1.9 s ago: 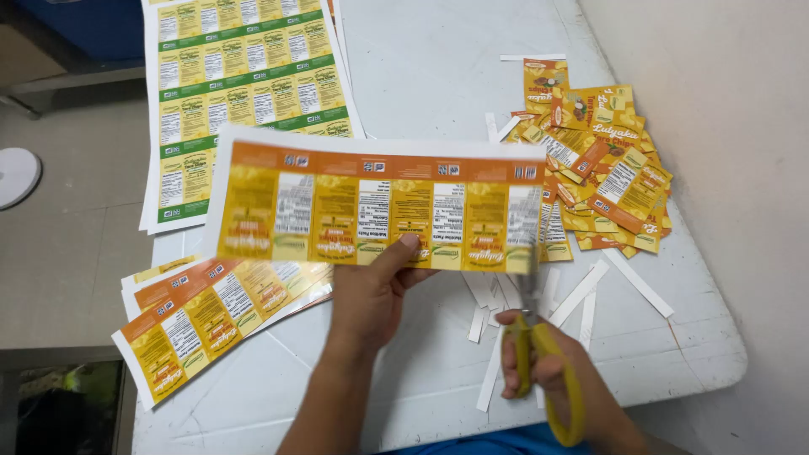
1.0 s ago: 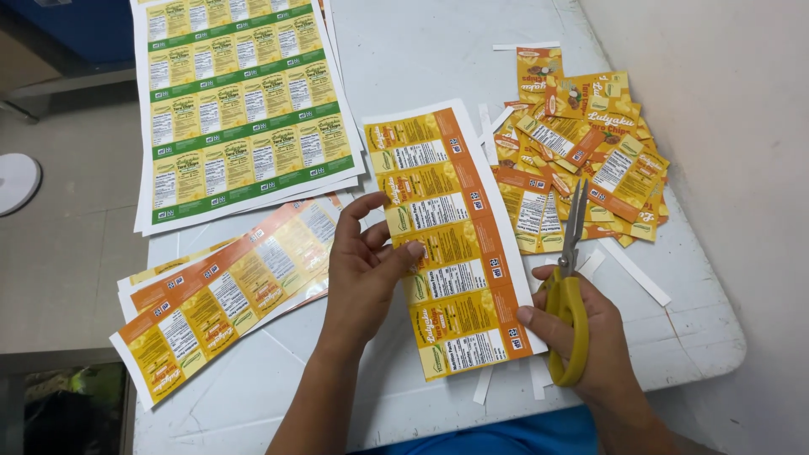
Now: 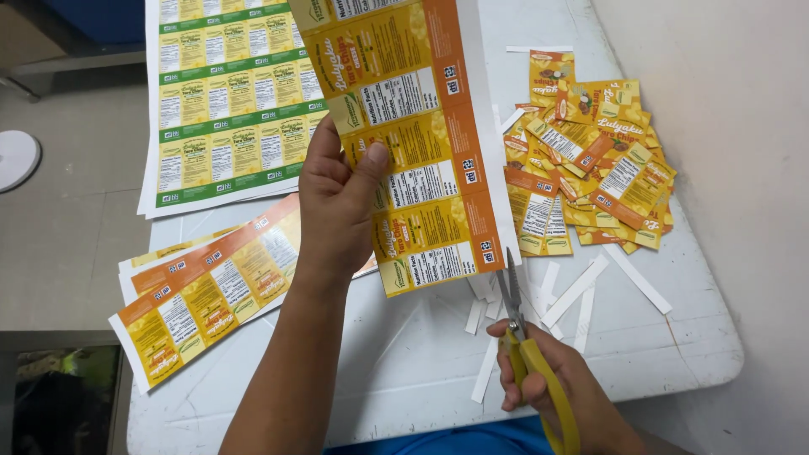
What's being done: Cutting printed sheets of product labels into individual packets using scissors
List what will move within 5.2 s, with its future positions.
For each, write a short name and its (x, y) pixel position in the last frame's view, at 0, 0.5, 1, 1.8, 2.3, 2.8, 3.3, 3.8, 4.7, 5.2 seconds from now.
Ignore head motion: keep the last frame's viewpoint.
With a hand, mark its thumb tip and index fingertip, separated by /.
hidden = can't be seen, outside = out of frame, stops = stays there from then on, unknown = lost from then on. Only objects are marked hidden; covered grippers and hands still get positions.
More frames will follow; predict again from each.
strip of yellow and orange labels: (411, 136) (424, 148) (425, 149) (423, 151) (425, 151) (424, 151) (423, 151) (422, 153) (425, 166) (440, 180)
left hand: (384, 147)/(369, 108) (399, 157)/(389, 125) (400, 161)/(389, 133) (400, 162)/(390, 131) (401, 163)/(394, 142) (400, 163)/(392, 137) (401, 164)/(396, 139) (402, 171)/(399, 147) (407, 185)/(407, 162) (420, 204)/(421, 183)
right hand: (508, 387)/(489, 336) (530, 368)/(483, 326) (533, 369)/(482, 325) (529, 366)/(483, 324) (524, 365)/(483, 328) (520, 364)/(486, 327) (509, 362)/(488, 330) (522, 367)/(488, 335) (512, 365)/(488, 337) (525, 369)/(488, 342)

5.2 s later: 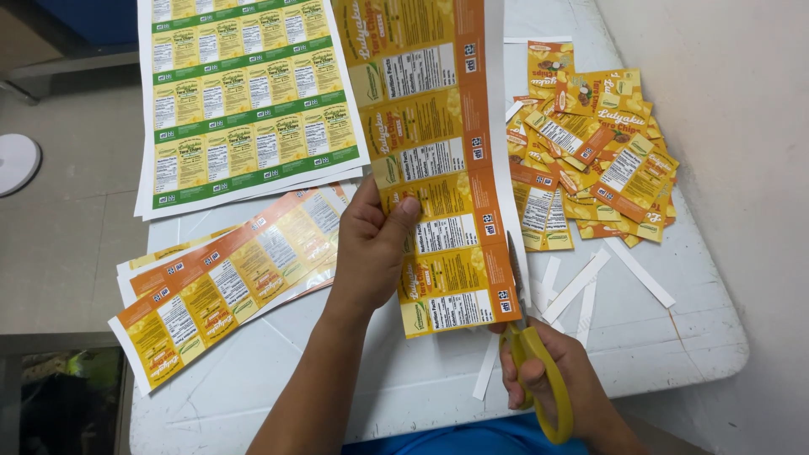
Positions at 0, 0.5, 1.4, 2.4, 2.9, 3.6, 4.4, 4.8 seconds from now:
strip of yellow and orange labels: (437, 174) (437, 175) (446, 187) (445, 191) (454, 208) (456, 215) (447, 223) (452, 238)
left hand: (417, 200)/(418, 178) (417, 203)/(419, 184) (426, 220)/(431, 202) (429, 223)/(432, 204) (432, 236)/(437, 215) (434, 244)/(438, 228) (430, 221)/(428, 195) (440, 222)/(437, 208)
right hand: (526, 365)/(489, 338) (524, 365)/(489, 340) (532, 367)/(501, 356) (520, 366)/(498, 348) (517, 373)/(498, 344) (501, 365)/(497, 345) (501, 366)/(494, 344) (499, 383)/(494, 328)

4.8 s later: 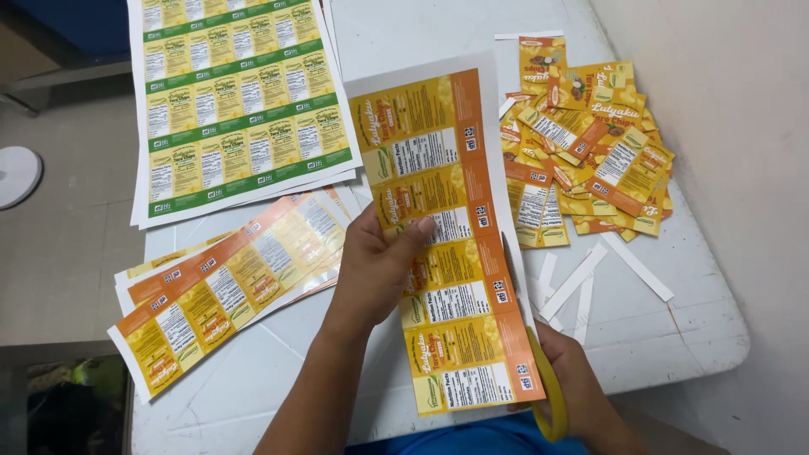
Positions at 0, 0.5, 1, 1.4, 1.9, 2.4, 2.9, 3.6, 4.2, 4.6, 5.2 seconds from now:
strip of yellow and orange labels: (444, 239) (443, 237) (447, 247) (455, 262) (455, 261) (463, 277) (464, 280) (461, 285) (464, 299) (464, 300) (467, 306)
left hand: (431, 223)/(428, 209) (430, 223)/(428, 208) (435, 232)/(434, 218) (442, 245)/(442, 233) (440, 244)/(441, 231) (447, 257)/(452, 246) (449, 260)/(452, 250) (435, 239)/(442, 227) (443, 241)/(451, 235) (443, 242)/(452, 237) (446, 248)/(454, 244)
right hand: (497, 382)/(492, 327) (499, 383)/(490, 333) (496, 377)/(489, 339) (500, 362)/(490, 335) (495, 370)/(489, 336) (501, 358)/(493, 347) (500, 363)/(496, 348) (501, 365)/(495, 349) (496, 369)/(493, 342) (498, 359)/(493, 345) (504, 354)/(496, 341)

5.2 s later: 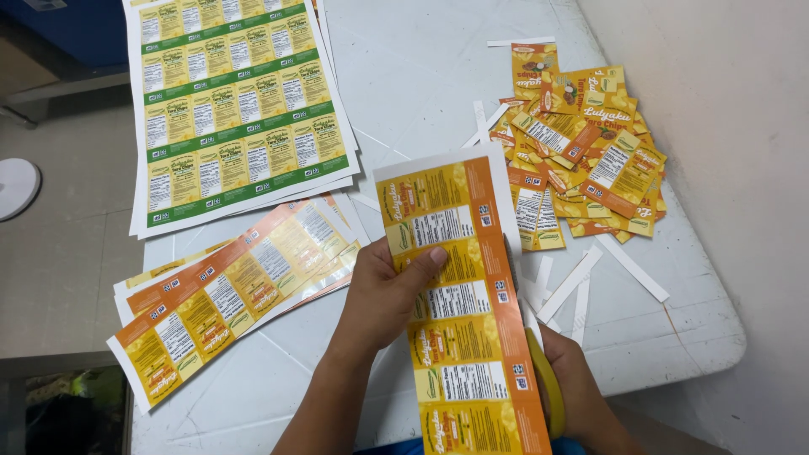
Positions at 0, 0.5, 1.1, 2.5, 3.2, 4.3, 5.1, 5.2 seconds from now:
strip of yellow and orange labels: (464, 311) (466, 321) (471, 326) (476, 333) (480, 338) (482, 339) (477, 338) (474, 336)
yellow-handled scissors: (536, 345) (536, 344) (538, 340) (543, 336) (546, 332) (547, 324) (541, 313) (536, 308)
left hand: (442, 253)/(450, 249) (447, 266)/(456, 260) (452, 272)/(460, 267) (462, 291)/(472, 283) (468, 301)/(477, 295) (471, 306)/(481, 302) (467, 300)/(474, 298) (464, 298)/(472, 293)
right hand: (502, 358)/(494, 346) (497, 362)/(490, 344) (502, 355)/(493, 344) (502, 362)/(501, 340) (513, 338)/(499, 313) (511, 341)/(503, 308) (504, 325)/(497, 299) (498, 323)/(494, 300)

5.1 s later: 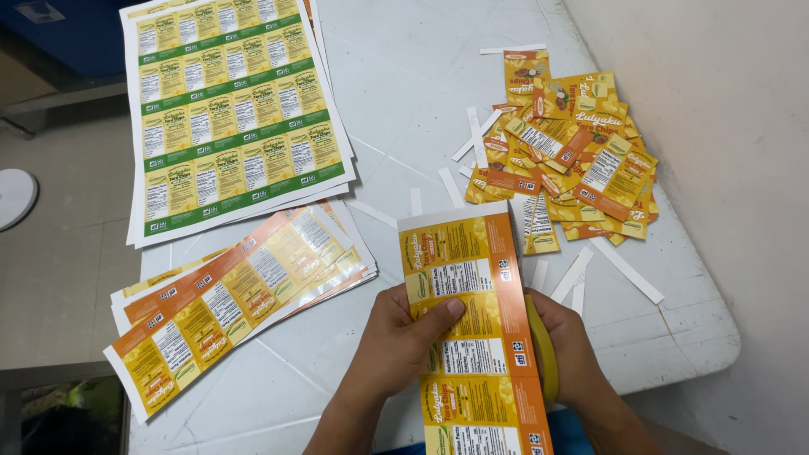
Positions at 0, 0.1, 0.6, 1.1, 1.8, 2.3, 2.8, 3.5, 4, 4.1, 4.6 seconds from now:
strip of yellow and orange labels: (473, 341) (470, 339) (415, 326) (417, 347) (423, 237) (317, 254) (323, 259) stops
yellow-handled scissors: (536, 316) (532, 311) (522, 294) (557, 265) (588, 266) (538, 326) (522, 328) stops
left hand: (462, 304)/(469, 301) (458, 301)/(467, 296) (407, 269)/(402, 256) (443, 304)/(433, 281) (448, 293)/(456, 274) (384, 248)/(354, 220) (392, 254)/(363, 221) (400, 257)/(371, 226) stops
right hand: (500, 328)/(492, 302) (494, 326)/(489, 303) (559, 280)/(477, 304) (508, 294)/(528, 276) (531, 265)/(545, 265) (563, 348)/(499, 311) (533, 356)/(485, 316) (528, 350)/(484, 311) stops

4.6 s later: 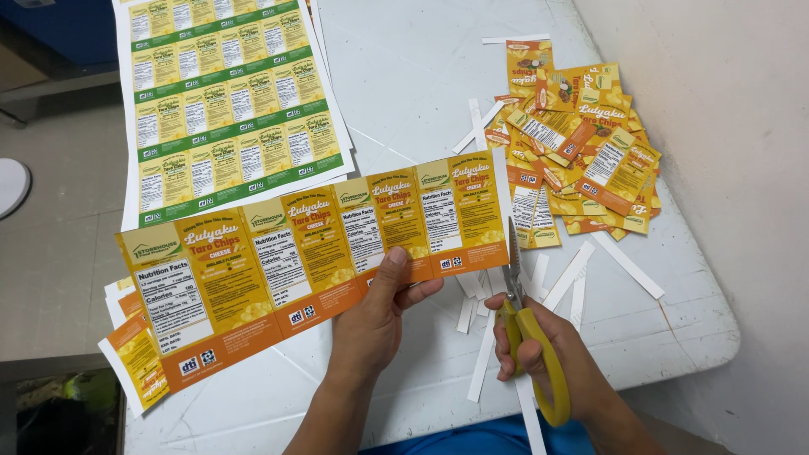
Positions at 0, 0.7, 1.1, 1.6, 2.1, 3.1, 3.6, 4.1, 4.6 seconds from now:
strip of yellow and orange labels: (324, 257) (325, 254) (325, 252) (327, 253) (327, 252) (345, 267) (346, 270) (349, 283) (350, 282)
left hand: (400, 252)/(369, 220) (402, 250)/(366, 219) (402, 250)/(367, 216) (402, 251)/(364, 219) (403, 252)/(369, 218) (415, 268)/(386, 235) (415, 271)/(386, 238) (418, 282)/(397, 253) (420, 282)/(396, 250)
right hand: (530, 346)/(484, 307) (523, 346)/(485, 309) (515, 343)/(488, 310) (508, 342)/(491, 310) (507, 342)/(489, 312) (516, 341)/(492, 313) (528, 347)/(490, 317) (527, 343)/(497, 319) (510, 338)/(498, 317)

